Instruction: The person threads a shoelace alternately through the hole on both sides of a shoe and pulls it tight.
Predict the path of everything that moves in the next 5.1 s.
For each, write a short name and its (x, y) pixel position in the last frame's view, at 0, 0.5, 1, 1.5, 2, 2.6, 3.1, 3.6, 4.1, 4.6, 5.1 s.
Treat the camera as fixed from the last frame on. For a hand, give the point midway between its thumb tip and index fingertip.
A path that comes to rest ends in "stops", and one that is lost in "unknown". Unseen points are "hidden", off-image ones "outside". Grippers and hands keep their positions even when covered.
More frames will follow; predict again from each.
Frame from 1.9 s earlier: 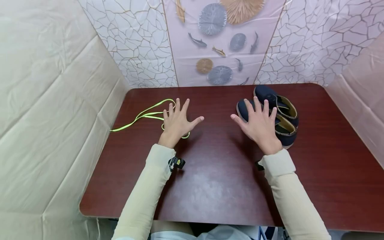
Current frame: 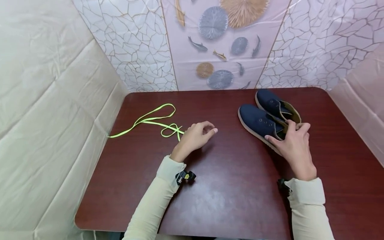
navy blue shoe: (265, 127) (265, 127) (265, 128) (258, 128) (243, 127) (232, 128) (228, 132) (220, 133) (218, 134) stops
left hand: (220, 129) (224, 131) (230, 131) (238, 138) (239, 133) (237, 131) (232, 132) (219, 131) (210, 134) (206, 134) (212, 129)
right hand: (281, 128) (282, 133) (284, 132) (281, 130) (266, 132) (247, 137) (246, 134) (252, 129) (235, 125) (231, 127) (231, 127)

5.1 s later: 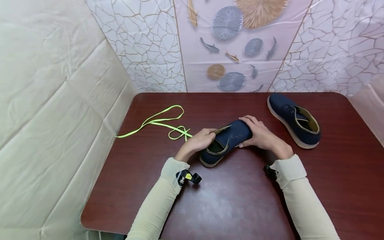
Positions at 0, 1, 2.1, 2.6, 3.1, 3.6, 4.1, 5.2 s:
neon yellow-green shoelace: (161, 122) (161, 122) (161, 122) (161, 122) (161, 122) (161, 122) (166, 123) (170, 121)
left hand: (221, 134) (212, 132) (212, 135) (210, 126) (187, 110) (162, 116) (157, 123) (157, 115)
right hand: (242, 132) (245, 135) (244, 140) stops

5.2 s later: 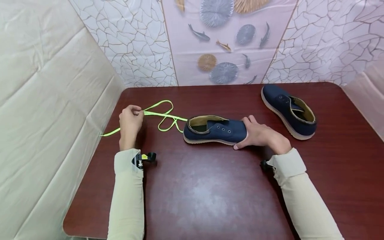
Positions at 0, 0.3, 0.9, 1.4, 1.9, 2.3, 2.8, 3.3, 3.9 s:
neon yellow-green shoelace: (155, 113) (158, 114) (160, 119) (161, 126) (164, 134) (150, 123) (161, 122) stops
left hand: (146, 111) (148, 102) (135, 86) (148, 87) (182, 107) (199, 122) (210, 131) (215, 133) (217, 133)
right hand: (239, 134) (239, 134) (240, 135) (240, 134) (240, 135) (239, 136) (237, 130) (231, 129) (230, 129)

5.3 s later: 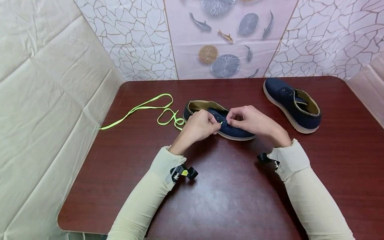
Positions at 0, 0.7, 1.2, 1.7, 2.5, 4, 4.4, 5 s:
navy blue shoe: (221, 121) (222, 121) (223, 121) (223, 121) (219, 122) (221, 130) stops
neon yellow-green shoelace: (164, 108) (164, 108) (164, 108) (164, 108) (164, 108) (163, 118) stops
left hand: (221, 129) (225, 126) (226, 125) (226, 125) (216, 110) (213, 127) (212, 126) (212, 119)
right hand: (232, 123) (230, 122) (230, 120) (229, 120) (230, 120) (246, 105) (255, 97) (258, 94)

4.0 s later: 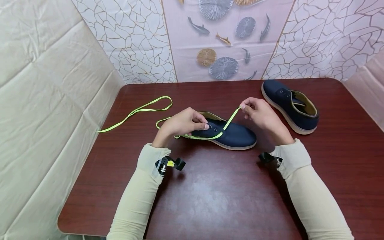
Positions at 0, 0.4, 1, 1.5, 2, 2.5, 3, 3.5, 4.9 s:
neon yellow-green shoelace: (162, 120) (162, 121) (162, 121) (168, 125) stops
left hand: (211, 128) (211, 128) (211, 120) (226, 109) (231, 114) (223, 115) (222, 117) (221, 119) (222, 123)
right hand: (244, 107) (253, 99) (256, 95) (246, 100) (233, 109) (230, 116) stops

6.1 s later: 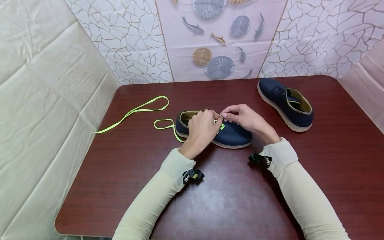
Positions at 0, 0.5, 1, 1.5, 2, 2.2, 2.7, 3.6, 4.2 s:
neon yellow-green shoelace: (166, 126) (166, 126) (166, 126) (166, 126) (166, 126) (166, 126) (166, 126) (164, 126) (158, 123)
left hand: (224, 118) (222, 120) (219, 117) (217, 108) (218, 112) (222, 109) (225, 113) (212, 106) (206, 112)
right hand: (225, 116) (224, 117) (226, 114) (230, 107) (240, 99) (237, 98) (229, 100) (229, 106) (227, 105)

